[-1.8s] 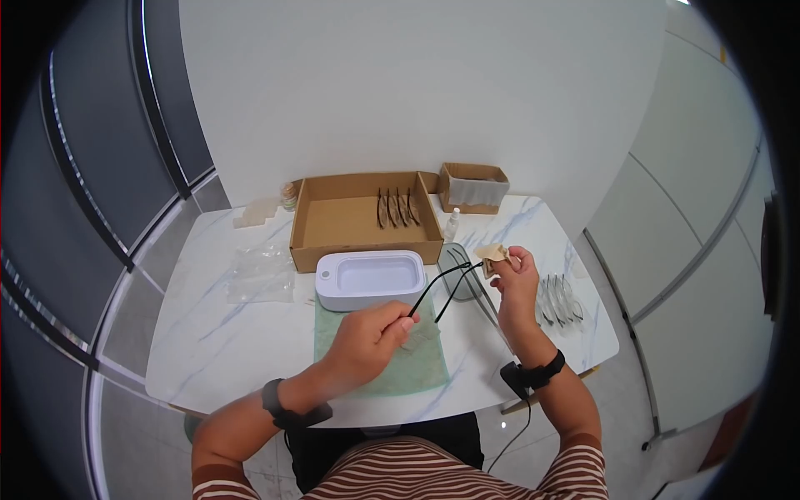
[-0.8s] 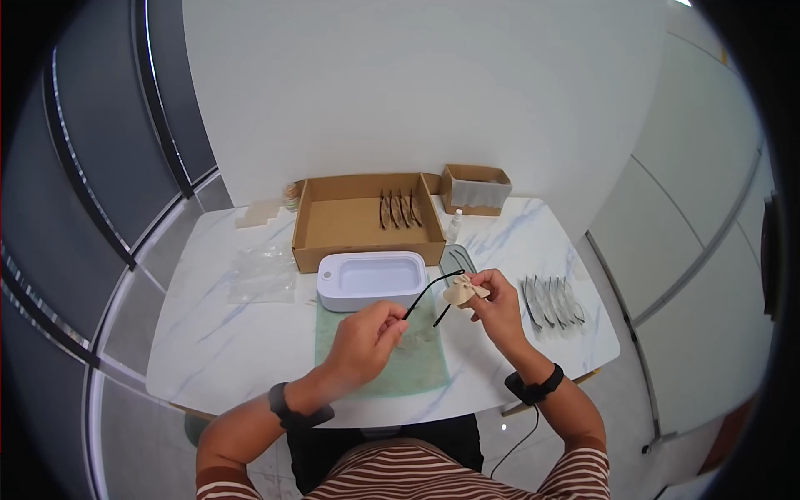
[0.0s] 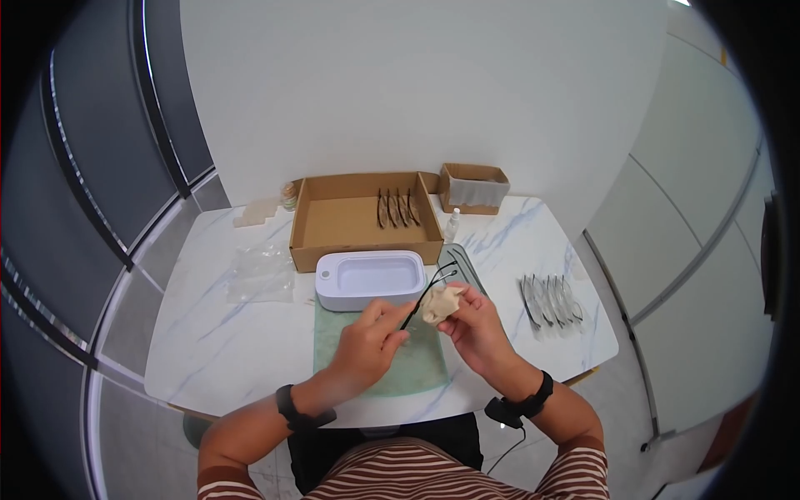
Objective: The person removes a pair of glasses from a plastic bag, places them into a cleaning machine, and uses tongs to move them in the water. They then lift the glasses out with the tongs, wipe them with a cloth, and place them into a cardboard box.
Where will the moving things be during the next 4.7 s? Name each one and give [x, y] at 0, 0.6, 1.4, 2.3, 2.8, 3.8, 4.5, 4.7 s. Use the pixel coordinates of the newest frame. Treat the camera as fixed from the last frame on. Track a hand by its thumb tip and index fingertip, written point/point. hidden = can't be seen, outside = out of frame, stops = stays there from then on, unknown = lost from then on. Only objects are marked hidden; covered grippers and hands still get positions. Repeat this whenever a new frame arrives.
black-armed glasses: [429, 289] [394, 329] [386, 337] [384, 334] [379, 329] [370, 338] [382, 333] [386, 340]
beige wiping cloth: [440, 304] [413, 319] [377, 343] [397, 329] [436, 341] hidden [417, 291] [397, 299]
left hand: [403, 335]/[414, 305] [359, 358]/[361, 352] [355, 360]/[354, 354] [353, 353]/[354, 350] [351, 346]/[357, 335] [358, 343]/[355, 337] [379, 342]/[384, 351] [386, 342]/[394, 350]
right hand: [447, 300]/[441, 289] [432, 338]/[410, 324] [404, 372]/[374, 354] [416, 352]/[398, 338] [429, 342]/[426, 319] [400, 356]/[378, 326] [426, 301]/[424, 285] [408, 315]/[399, 300]

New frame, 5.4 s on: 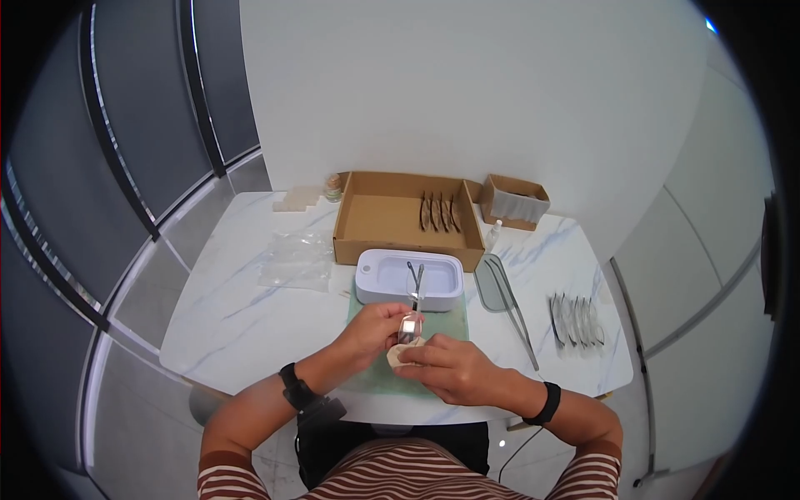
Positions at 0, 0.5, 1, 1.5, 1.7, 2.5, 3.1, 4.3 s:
black-armed glasses: [414, 309] [423, 330] [419, 309] [379, 261] [385, 222] [412, 212] stops
beige wiping cloth: [402, 355] [441, 291] [404, 348] [427, 348] stops
left hand: [413, 314]/[421, 319] [421, 338]/[427, 345] [415, 317]/[421, 326] [377, 269]/[378, 270] [381, 229]/[378, 229] [405, 217]/[403, 220] [408, 215]/[405, 219] [456, 155]/[452, 160]
right hand: [424, 375]/[402, 372] [454, 305]/[444, 291] [428, 369]/[408, 362] [445, 348]/[433, 340] [460, 286]/[446, 275] [436, 193]/[432, 190] [441, 195]/[438, 195] [529, 183]/[521, 185]

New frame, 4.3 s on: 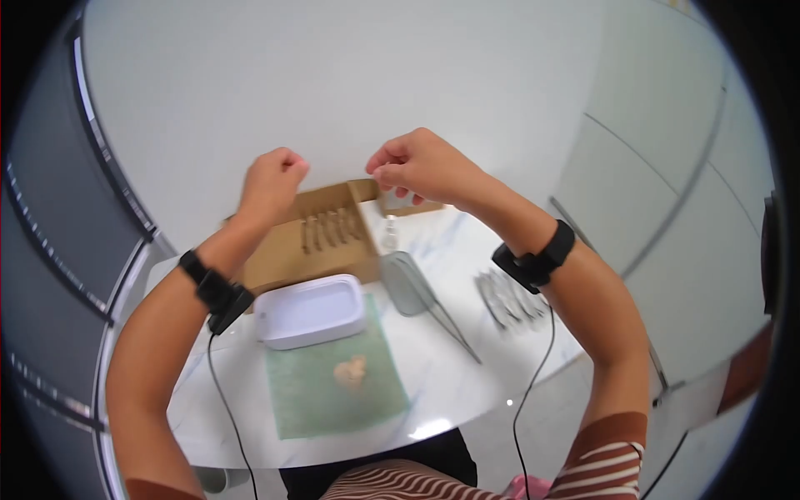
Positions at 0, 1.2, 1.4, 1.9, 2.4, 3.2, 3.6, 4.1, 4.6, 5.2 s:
black-armed glasses: [489, 301] [495, 295] [451, 282] [271, 309] [250, 312] [287, 334] [333, 304] [336, 291] [319, 288] [315, 285]
clear plastic bag: [491, 305] [499, 291] [457, 276] [270, 306] [248, 309] [280, 340] [235, 350] [239, 367] [187, 321] [193, 314]
left hand: [304, 168]/[303, 174] [471, 277]/[472, 275] [417, 267]/[413, 257] [234, 314]/[248, 313] [216, 318]/[229, 318] [238, 337]/[254, 342] [204, 347]/[217, 351] [229, 364]/[238, 369] [163, 321]/[171, 322] [170, 317]/[165, 312]
right hand: [380, 175]/[377, 178] [519, 299]/[518, 299] [501, 271]/[497, 273] [334, 279]/[332, 271] [298, 304]/[295, 299] [327, 340]/[322, 332] [376, 304]/[374, 295] [382, 293]/[382, 285] [359, 284]/[360, 282] [349, 282]/[349, 277]

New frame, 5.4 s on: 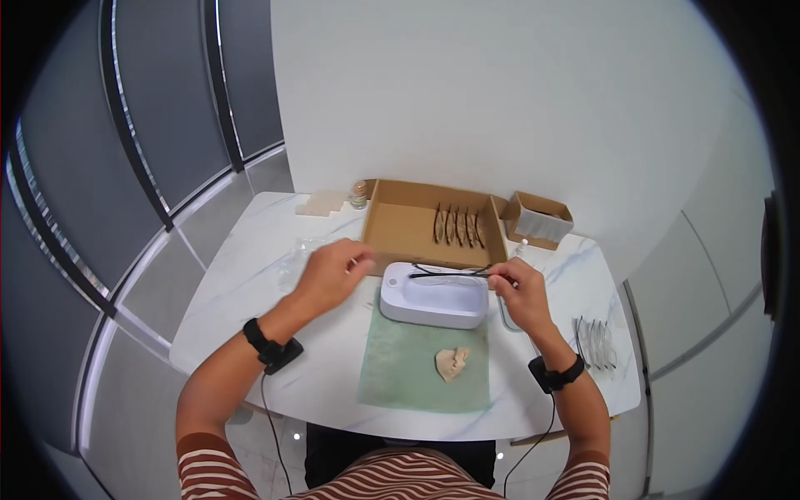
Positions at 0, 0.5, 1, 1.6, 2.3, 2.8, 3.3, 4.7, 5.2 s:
black-armed glasses: [451, 272] [448, 282] [440, 293] stops
long metal tongs: [531, 331] [531, 331] [531, 331] [531, 331] hidden hidden hidden [543, 313] [508, 292]
left hand: [365, 262]/[366, 254] [418, 278]/[417, 276] [415, 269]/[414, 265] [301, 241]/[303, 238] [309, 278]/[311, 275] [318, 285]/[323, 280] [349, 308]/[349, 308] [370, 261]/[359, 280] [386, 274]/[380, 280]
right hand: [491, 280]/[492, 274] [481, 289]/[482, 284] [489, 283]/[488, 276] [516, 265]/[512, 258] [479, 290]/[475, 284] [483, 295]/[479, 290] [494, 304]/[490, 297] [542, 333]/[548, 322] [521, 305]/[518, 289]

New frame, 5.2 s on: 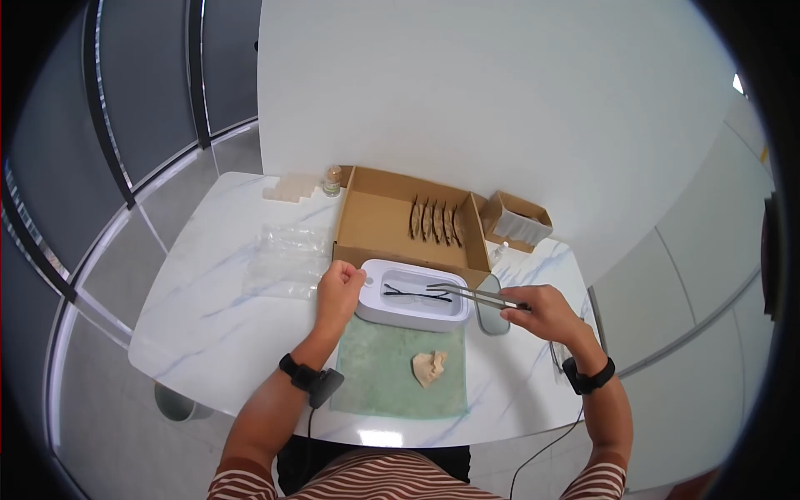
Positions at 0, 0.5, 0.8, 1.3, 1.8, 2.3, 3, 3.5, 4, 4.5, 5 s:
long metal tongs: [494, 299] [493, 301] [491, 301] [490, 295] [489, 295] [498, 298] [493, 303] [490, 304] [497, 292] [481, 283] [492, 302]
right hand: [507, 314]/[504, 296] [496, 314]/[489, 296] [491, 313]/[483, 298] [488, 306]/[483, 293] [490, 306]/[484, 292] [497, 312]/[494, 294] [493, 317]/[487, 299] [486, 317]/[482, 301] [496, 306]/[492, 286] [484, 295]/[476, 279] [490, 313]/[487, 295]

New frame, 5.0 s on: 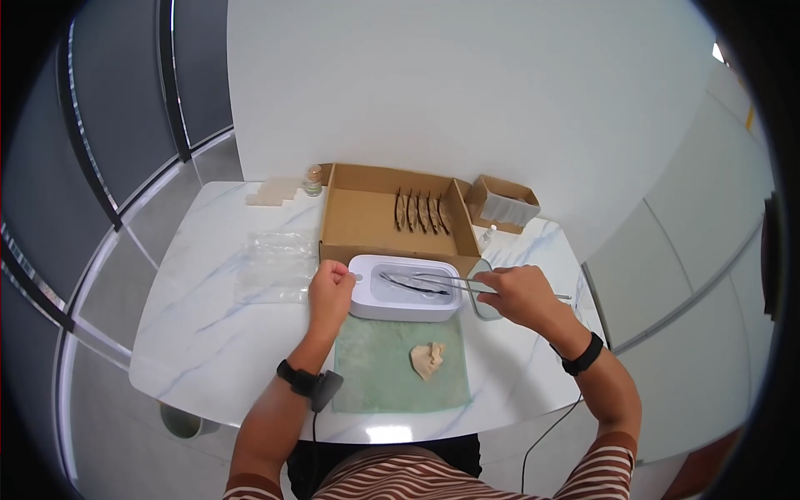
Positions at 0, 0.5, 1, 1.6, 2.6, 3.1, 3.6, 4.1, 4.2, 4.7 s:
black-armed glasses: [415, 286] [410, 293] [408, 294] [410, 288] [411, 285] [419, 260] [410, 287] [409, 288] [409, 288] [411, 296]
long metal tongs: [484, 287] [491, 291] [481, 289] [480, 284] [485, 281] [496, 269] [480, 286] [493, 282] [488, 284] [488, 289]
left hand: [350, 274]/[345, 274] [349, 275]/[346, 273] [351, 275]/[347, 274] [350, 275]/[347, 273] [351, 275]/[346, 273] [350, 275]/[347, 272] [350, 275]/[346, 273] [334, 258]/[332, 263] [334, 258]/[332, 263] [342, 264]/[339, 266]
right hand: [483, 298]/[478, 280] [494, 304]/[489, 285] [482, 302]/[475, 284] [481, 294]/[473, 280] [485, 294]/[478, 279] [501, 281]/[496, 264] [483, 299]/[477, 281] [492, 296]/[489, 276] [487, 295]/[483, 278] [488, 303]/[480, 288]

